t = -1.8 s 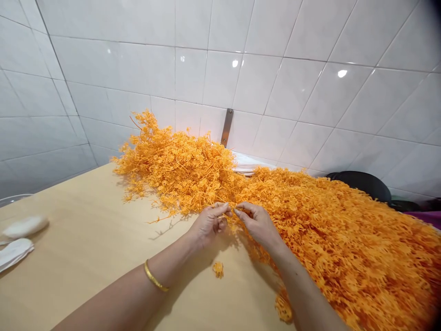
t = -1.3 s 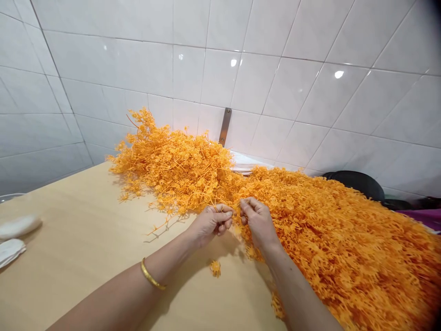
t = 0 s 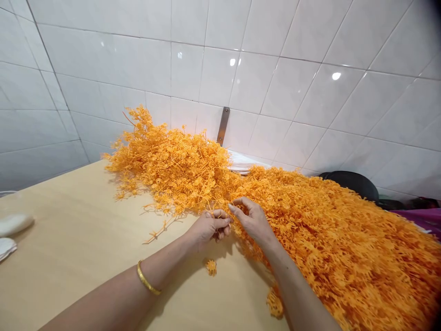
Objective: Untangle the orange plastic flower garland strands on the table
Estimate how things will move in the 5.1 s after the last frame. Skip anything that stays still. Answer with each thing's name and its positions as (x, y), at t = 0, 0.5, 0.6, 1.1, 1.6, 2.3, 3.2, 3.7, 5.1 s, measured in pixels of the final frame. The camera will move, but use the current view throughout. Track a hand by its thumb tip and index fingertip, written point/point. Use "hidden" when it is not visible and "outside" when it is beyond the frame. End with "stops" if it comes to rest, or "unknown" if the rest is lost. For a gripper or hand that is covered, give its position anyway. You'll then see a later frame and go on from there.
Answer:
orange plastic stem, mostly bare: (198, 213) (202, 217) (200, 214) (200, 214) (191, 212) (190, 208) (221, 209) (220, 208) (212, 221)
left hand: (233, 220)/(228, 223) (235, 222)/(233, 223) (230, 214)/(227, 216) (232, 219)/(229, 222) (216, 200)/(209, 214) (221, 205)/(214, 209) (235, 213)/(229, 216) (236, 207)/(230, 210) (228, 219)/(221, 225)
right hand: (232, 205)/(231, 209) (270, 188)/(272, 194) (263, 191)/(262, 190) (242, 204)/(249, 215) (282, 197)/(289, 196) (215, 226)/(209, 229) (240, 197)/(242, 205) (242, 194)/(244, 200) (251, 218)/(247, 220)

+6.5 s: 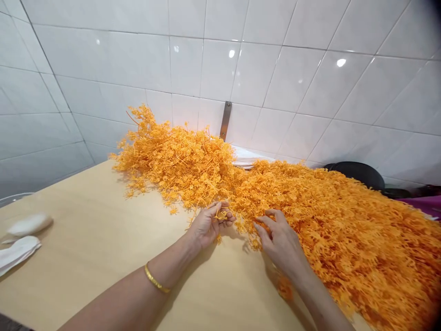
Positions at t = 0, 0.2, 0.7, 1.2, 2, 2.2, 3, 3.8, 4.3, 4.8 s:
orange plastic stem, mostly bare: (219, 217) (222, 217) (219, 215) (244, 222) (219, 247) (218, 251) (209, 257) (216, 263) (222, 264) (222, 266)
left hand: (222, 204)/(227, 205) (226, 205)/(231, 207) (213, 192)/(216, 203) (253, 222)/(253, 232) (254, 219)/(246, 221) (251, 219)/(246, 222) (243, 219)/(242, 228) (253, 230)/(248, 241) (252, 231)/(247, 241) (257, 234)/(249, 246)
right hand: (259, 222)/(254, 221) (250, 223)/(252, 213) (262, 218)/(262, 225) (265, 225)/(259, 215) (265, 214)/(261, 227) (260, 213)/(257, 225) (265, 215)/(263, 210) (291, 206)/(288, 205) (255, 219)/(248, 219) (256, 219)/(257, 231)

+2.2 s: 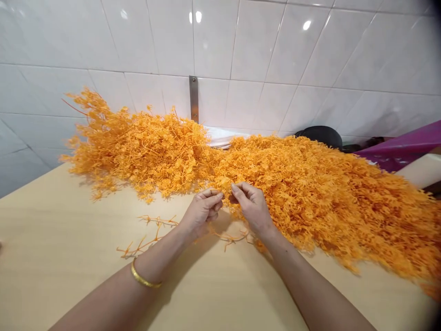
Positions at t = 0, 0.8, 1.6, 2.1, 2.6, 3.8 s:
orange plastic stem, mostly bare: (196, 228) (190, 235) (198, 239) (203, 238) (203, 240) (145, 241)
left hand: (226, 193)/(222, 197) (219, 194)/(220, 203) (229, 202)/(226, 213) (229, 203)/(225, 213) (232, 205)/(227, 217) (200, 267)/(203, 232)
right hand: (232, 185)/(232, 197) (239, 186)/(238, 182) (261, 173)/(259, 173) (229, 192)/(224, 194) (231, 192)/(233, 203) (232, 280)/(220, 252)

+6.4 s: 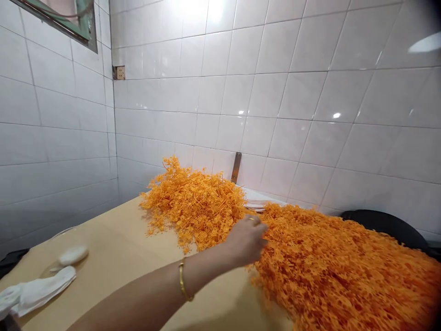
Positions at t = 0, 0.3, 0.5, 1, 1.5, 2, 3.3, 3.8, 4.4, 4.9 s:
orange plastic flower garland strand: hidden hidden hidden (243, 185) (234, 183) (228, 191) (225, 181) (235, 200) (235, 183) (233, 192)
left hand: (271, 246)/(272, 237) (234, 241)/(233, 228) (236, 245)/(236, 233) (235, 241)/(233, 234) (235, 242)/(233, 239) (222, 227)/(221, 210) (227, 226)/(222, 216) (229, 229)/(222, 217) (233, 236)/(224, 223) (231, 229)/(223, 223)

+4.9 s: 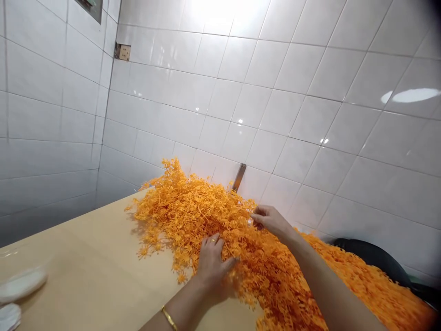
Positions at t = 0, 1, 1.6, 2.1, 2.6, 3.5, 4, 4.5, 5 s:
orange plastic flower garland strand: (245, 213) (268, 249) (268, 277) (267, 298) (245, 285) (310, 208) outside outside outside
left hand: (238, 257)/(226, 245) (206, 216)/(208, 201) (206, 214)/(207, 203) (207, 223)/(211, 210) (238, 221)/(246, 219) (231, 244)/(231, 226) (229, 250)/(229, 227) (197, 306)/(194, 295) outside
right hand: (250, 215)/(256, 219) (296, 271)/(315, 287) unknown

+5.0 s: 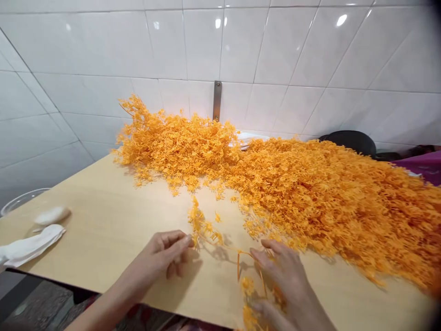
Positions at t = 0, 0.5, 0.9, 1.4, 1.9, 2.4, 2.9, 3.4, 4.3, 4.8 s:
orange plastic flower garland strand: (231, 253) (210, 220) (212, 204) (213, 210) (214, 214) (208, 218) (209, 221) stops
left hand: (195, 235)/(189, 253) (199, 172)/(203, 174) (234, 184)/(236, 195) (238, 191)/(237, 186) (231, 184)/(230, 190) (227, 186)/(224, 188) (228, 188)/(224, 193) (227, 190)/(227, 191) (222, 185)/(221, 192) (233, 196)/(229, 206)
right hand: (257, 294)/(252, 253) (217, 243)/(211, 226) (259, 167)/(251, 169) (244, 185)/(247, 183) (251, 180)/(253, 185) (230, 195)/(229, 194) (237, 192)/(237, 189) (235, 189)/(234, 188) (247, 184)/(246, 190) (238, 188)/(238, 189)

